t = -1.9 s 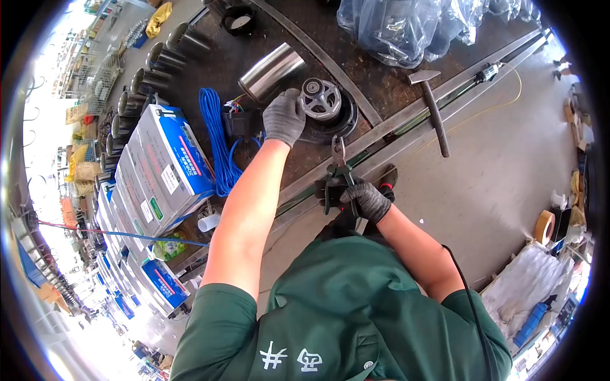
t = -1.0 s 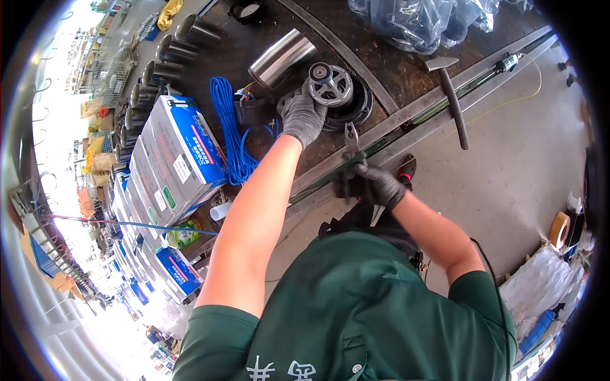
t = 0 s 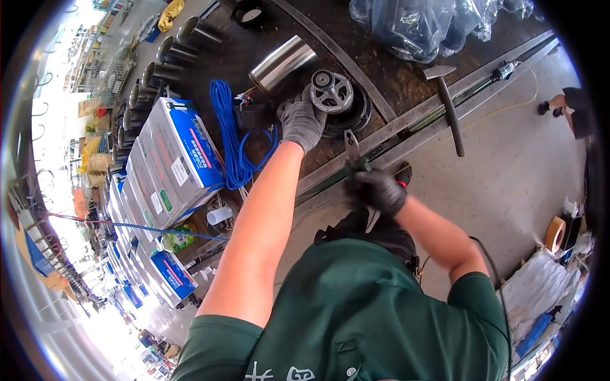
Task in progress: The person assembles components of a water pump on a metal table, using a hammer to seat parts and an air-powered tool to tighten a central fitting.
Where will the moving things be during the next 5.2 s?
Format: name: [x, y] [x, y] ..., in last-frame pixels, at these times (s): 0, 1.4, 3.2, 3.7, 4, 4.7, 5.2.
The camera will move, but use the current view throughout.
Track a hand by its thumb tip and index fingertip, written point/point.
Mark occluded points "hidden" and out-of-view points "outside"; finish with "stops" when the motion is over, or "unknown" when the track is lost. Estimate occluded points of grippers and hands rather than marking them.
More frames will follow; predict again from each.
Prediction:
black-handled pliers: [356, 162] [370, 155] [468, 117] [465, 47] [473, 59] hidden hidden
pump rotor assembly with silver impeller: [333, 93] [334, 94] [329, 97] [326, 103] [326, 103] [344, 94] [361, 112]
long thin steel bolt: hidden hidden hidden hidden [314, 138] [325, 127] hidden
left hand: [322, 105]/[311, 87] [322, 105]/[312, 94] [313, 119]/[307, 107] [329, 137]/[312, 134] [346, 138]/[330, 133] [349, 135]/[340, 128] [350, 140]/[342, 135]
right hand: [362, 170]/[354, 177] [386, 168]/[364, 167] [471, 142]/[470, 141] [459, 54]/[461, 49] [385, 85]/[372, 72] [354, 96]/[342, 88] [370, 112]/[342, 74]

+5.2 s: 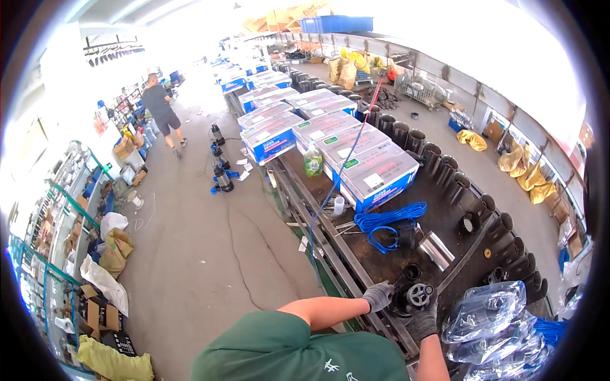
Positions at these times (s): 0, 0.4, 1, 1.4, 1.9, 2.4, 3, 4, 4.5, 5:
right hand: [407, 308]/[430, 288] [407, 296]/[419, 280] [407, 291]/[415, 280] [406, 292]/[414, 280] [411, 285]/[411, 281] [403, 291]/[412, 280] [404, 289]/[410, 281] [399, 298]/[413, 281] stops

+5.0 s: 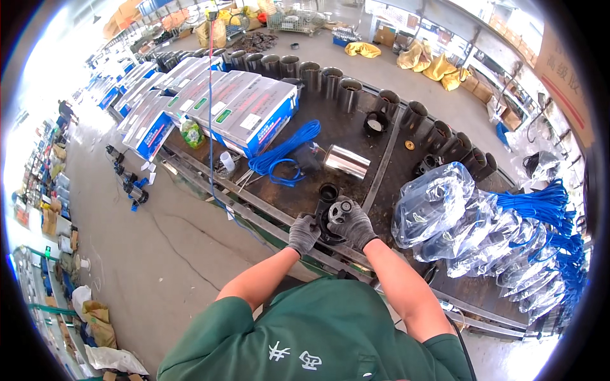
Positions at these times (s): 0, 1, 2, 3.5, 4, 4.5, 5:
right hand: [329, 228]/[337, 203] [330, 219]/[330, 211] [337, 204]/[335, 200] [329, 208]/[328, 203] [321, 217]/[328, 200] [327, 218]/[331, 203] [328, 211]/[330, 200]

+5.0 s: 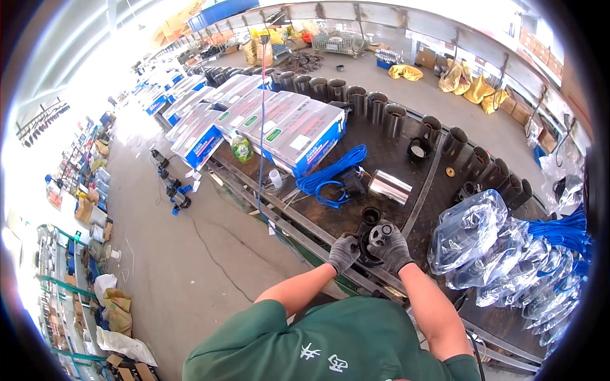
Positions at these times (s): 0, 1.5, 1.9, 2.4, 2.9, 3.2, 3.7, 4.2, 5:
pump rotor assembly with silver impeller: [378, 237] [376, 238] [378, 237] [377, 237] [377, 238] [376, 238] [384, 242] [384, 243] [398, 263]
black pump housing with outlet: [368, 238] [368, 238] [368, 238] [368, 238] [368, 238] [368, 238] [368, 238] [365, 234] [342, 206]
left hand: [355, 248]/[356, 243] [356, 248]/[357, 241] [356, 249]/[356, 242] [355, 248]/[355, 241] [355, 250]/[354, 243] [351, 248]/[350, 242] [340, 234]/[349, 221] [358, 227]/[376, 223] [352, 239]/[362, 221]
right hand: [370, 233]/[372, 223] [365, 250]/[374, 224] [367, 249]/[378, 223] [366, 249]/[376, 224] [369, 248]/[380, 221] [367, 249]/[378, 224] [372, 251]/[394, 229] [375, 255]/[400, 231] [417, 276]/[412, 275]

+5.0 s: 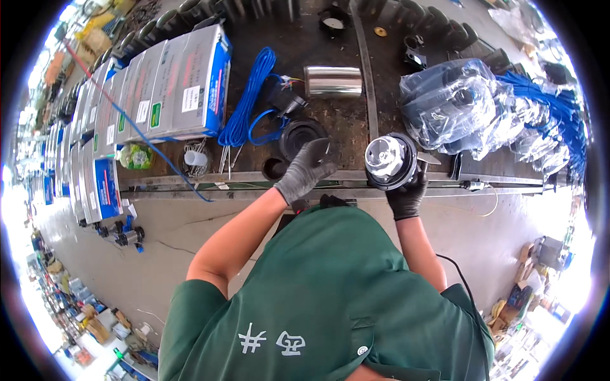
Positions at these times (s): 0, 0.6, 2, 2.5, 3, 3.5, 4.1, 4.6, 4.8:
pump rotor assembly with silver impeller: [391, 161] [376, 158] [352, 135] [358, 129] [363, 133] [373, 135] stops
blue and silver air screwdriver: [474, 185] [474, 185] [474, 185] [467, 184] [468, 183] [488, 197] [479, 195] [435, 203] [415, 202]
left hand: [334, 169]/[329, 141] [374, 160]/[366, 145] [334, 125]/[321, 122] [343, 123]/[329, 116] [346, 122]/[327, 117] [344, 117]/[322, 108] [421, 199]/[414, 186] [388, 198]/[396, 180] [370, 199]/[378, 180]
right hand: [421, 169]/[415, 170] [390, 164]/[373, 143] [465, 196]/[460, 192] [458, 175]/[460, 183] [461, 173]/[460, 181] [486, 199]/[481, 189] [464, 202]/[465, 167] [427, 210]/[436, 162] [410, 209]/[422, 162]

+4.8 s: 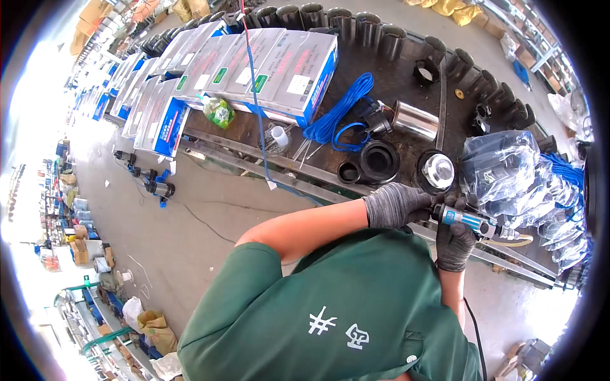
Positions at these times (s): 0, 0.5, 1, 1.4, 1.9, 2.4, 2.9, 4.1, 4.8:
blue and silver air screwdriver: [465, 220] [513, 225] [479, 225] [476, 218] [477, 219] [472, 222] [466, 224] [477, 233] [471, 236]
left hand: [426, 217]/[436, 203] [325, 156]/[332, 147] [319, 163]/[327, 151] [316, 160]/[318, 153] [269, 143]/[265, 139] [274, 142]/[268, 139] [272, 139]/[268, 138] [424, 214]/[447, 206] [427, 228]/[432, 211]
right hand: [458, 228]/[474, 194] [516, 238]/[522, 212] [481, 233]/[489, 209] [478, 227]/[486, 199] [476, 228]/[485, 200] [472, 234]/[485, 203] [466, 233]/[473, 206] [476, 237]/[489, 212] [470, 239]/[484, 214]

